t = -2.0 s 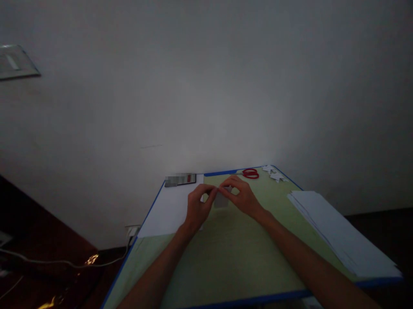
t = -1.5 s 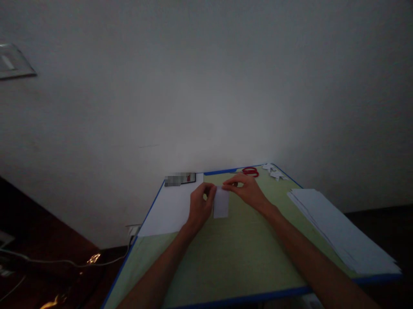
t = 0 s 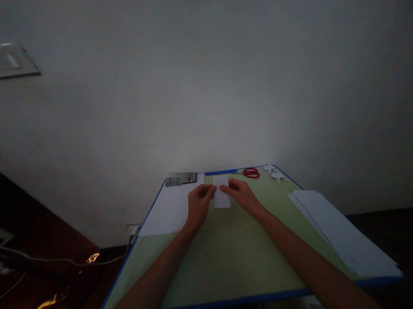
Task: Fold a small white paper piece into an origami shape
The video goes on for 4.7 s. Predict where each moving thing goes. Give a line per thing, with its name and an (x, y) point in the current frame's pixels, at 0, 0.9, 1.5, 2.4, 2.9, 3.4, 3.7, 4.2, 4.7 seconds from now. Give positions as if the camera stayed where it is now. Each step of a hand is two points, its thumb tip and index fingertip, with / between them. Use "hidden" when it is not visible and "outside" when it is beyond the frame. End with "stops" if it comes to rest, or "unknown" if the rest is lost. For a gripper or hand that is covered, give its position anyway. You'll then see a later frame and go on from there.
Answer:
small folded white paper: (221, 192) (227, 203) (230, 199) (233, 192) (224, 194) (223, 198) (223, 199) (216, 187) (224, 200)
left hand: (216, 187)/(215, 188) (223, 194)/(222, 196) (222, 196)/(220, 201) (225, 195)/(220, 206) (214, 188)/(213, 193) (221, 193)/(220, 196) (215, 191)/(215, 194) (205, 184)/(204, 188) (219, 193)/(218, 196)
right hand: (220, 187)/(221, 188) (221, 190)/(224, 193) (224, 186)/(227, 188) (229, 181)/(230, 182) (229, 186)/(229, 186) (225, 194)/(224, 195) (231, 194)/(229, 195) (239, 179)/(236, 181) (227, 188)/(228, 190)

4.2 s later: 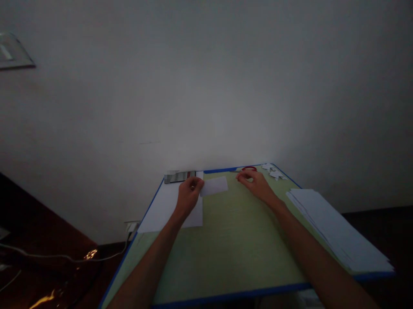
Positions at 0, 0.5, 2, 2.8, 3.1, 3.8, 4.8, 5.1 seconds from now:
small folded white paper: (214, 185) (223, 198) (228, 194) (224, 201) (226, 197) (224, 204) stops
left hand: (204, 183)/(203, 186) (217, 192)/(216, 195) (216, 198)/(215, 202) (214, 189)/(213, 193) stops
right hand: (238, 178)/(235, 179) (226, 186)/(227, 188) (230, 180)/(232, 185) (220, 194)/(220, 195) (222, 187)/(222, 187) (219, 189)/(221, 189) (223, 188)/(225, 190) (224, 186)/(224, 190)

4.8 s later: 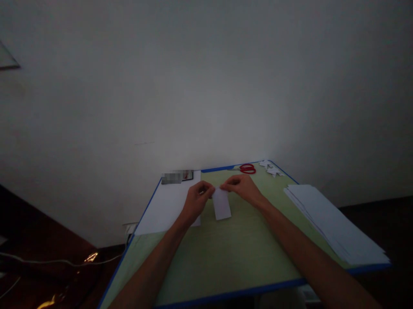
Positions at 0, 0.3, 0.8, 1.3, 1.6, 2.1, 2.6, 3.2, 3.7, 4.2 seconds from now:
small folded white paper: (221, 203) (222, 203) (218, 194) (217, 206) (219, 205) (229, 193) (223, 180) (221, 194) (226, 198) (223, 199)
left hand: (215, 188)/(213, 192) (214, 188)/(213, 191) (214, 186)/(213, 189) (217, 191)/(217, 195) (216, 192)/(216, 199) (218, 196)/(215, 204) (217, 186)/(216, 194) (215, 189)/(213, 193) (218, 188)/(216, 195) (213, 185)/(212, 192)
right hand: (221, 187)/(223, 188) (222, 184)/(222, 188) (222, 179)/(223, 183) (217, 189)/(218, 190) (218, 186)/(220, 189) (228, 175)/(230, 179) (231, 170)/(232, 172) (219, 184)/(216, 180) (218, 182)/(219, 185) (219, 181)/(219, 184)

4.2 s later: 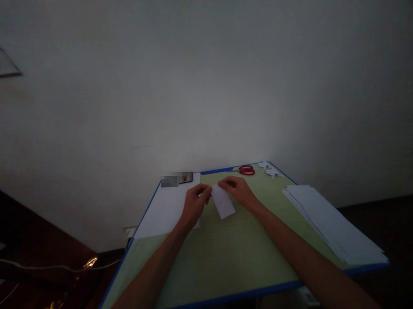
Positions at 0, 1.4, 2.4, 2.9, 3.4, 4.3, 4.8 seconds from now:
small folded white paper: (223, 202) (216, 189) (214, 190) (215, 187) (216, 186) (216, 190) (218, 191)
left hand: (212, 187)/(211, 194) (208, 185)/(207, 185) (208, 190)/(205, 177) (202, 184)/(203, 176) (205, 186)/(203, 176) (205, 180)/(205, 174) (208, 183)/(208, 184)
right hand: (219, 183)/(219, 186) (222, 184)/(217, 190) (212, 195)/(215, 180) (226, 180)/(219, 177) unknown

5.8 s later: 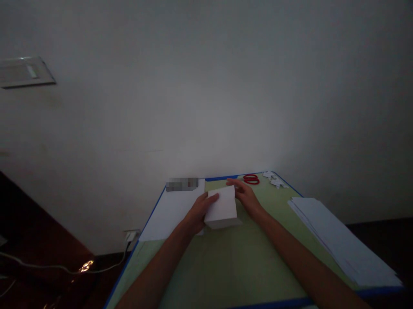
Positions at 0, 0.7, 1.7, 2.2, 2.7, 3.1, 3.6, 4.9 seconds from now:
small folded white paper: (221, 207) (218, 206) (217, 202) (217, 206) (217, 199) (216, 197) (212, 195) (223, 194)
left hand: (220, 194)/(221, 193) (215, 193)/(214, 192) (201, 185)/(212, 190) (213, 190)/(214, 185) (213, 187)/(214, 185) (212, 188)/(212, 185) (212, 188)/(210, 185) (219, 194)/(216, 184)
right hand: (230, 189)/(228, 181) (217, 195)/(217, 190) (223, 189)/(217, 186) (219, 192)/(215, 182) (220, 190)/(214, 181) (216, 195)/(213, 180) (214, 199)/(210, 183) (223, 183)/(222, 178)

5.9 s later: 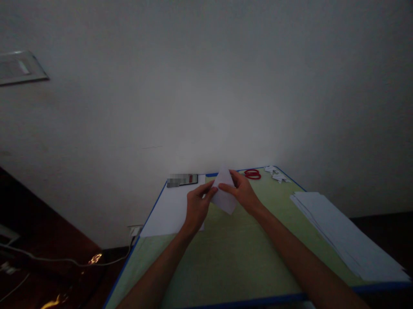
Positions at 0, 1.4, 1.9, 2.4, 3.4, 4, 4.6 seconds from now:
small folded white paper: (224, 192) (219, 191) (226, 197) (228, 198) (229, 202) (229, 200) (226, 194)
left hand: (217, 188)/(216, 181) (213, 184)/(211, 180) (219, 191)/(221, 186) (221, 192)/(221, 184) (221, 193)/(223, 186) (221, 194)/(224, 187) (218, 186)/(218, 184)
right hand: (220, 185)/(222, 173) (224, 183)/(223, 178) (231, 175)/(228, 171) (233, 173)/(231, 168) (236, 172)/(235, 172) (243, 166)/(239, 168) (227, 174)/(226, 172)

